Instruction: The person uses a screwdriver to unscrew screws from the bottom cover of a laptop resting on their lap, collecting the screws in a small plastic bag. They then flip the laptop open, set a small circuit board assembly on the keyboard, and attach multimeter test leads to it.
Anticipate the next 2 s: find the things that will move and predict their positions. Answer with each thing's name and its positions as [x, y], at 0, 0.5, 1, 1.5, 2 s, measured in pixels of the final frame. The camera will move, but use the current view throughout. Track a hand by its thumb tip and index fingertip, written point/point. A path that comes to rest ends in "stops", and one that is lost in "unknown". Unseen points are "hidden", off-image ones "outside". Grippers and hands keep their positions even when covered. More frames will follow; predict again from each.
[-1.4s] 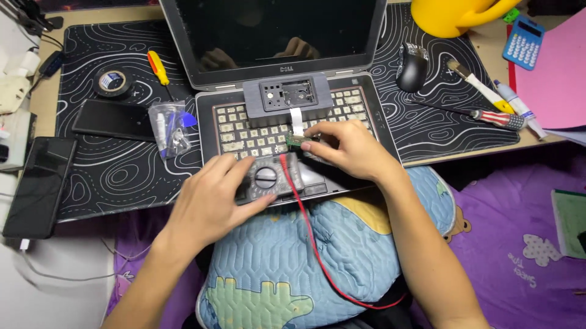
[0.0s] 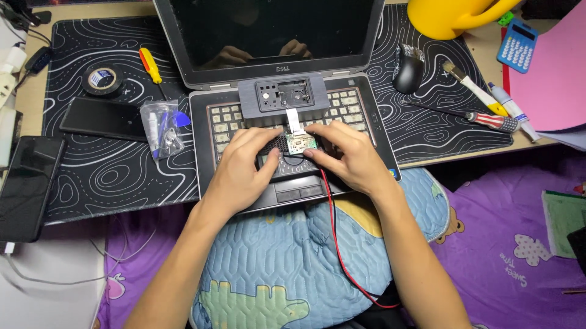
red test lead: [337, 247] [337, 247] [337, 247] [337, 247] [326, 262]
black test lead: [335, 219] [335, 219] [335, 219] [335, 219] [366, 233]
left hand: [276, 151]/[285, 132] [278, 154]/[286, 129] [280, 155]/[287, 129] [382, 276]/[377, 276] [372, 310]/[381, 304]
right hand: [307, 152]/[305, 128] [307, 152]/[303, 131] [307, 152]/[305, 129] [309, 156]/[310, 121] [385, 311]/[381, 304]

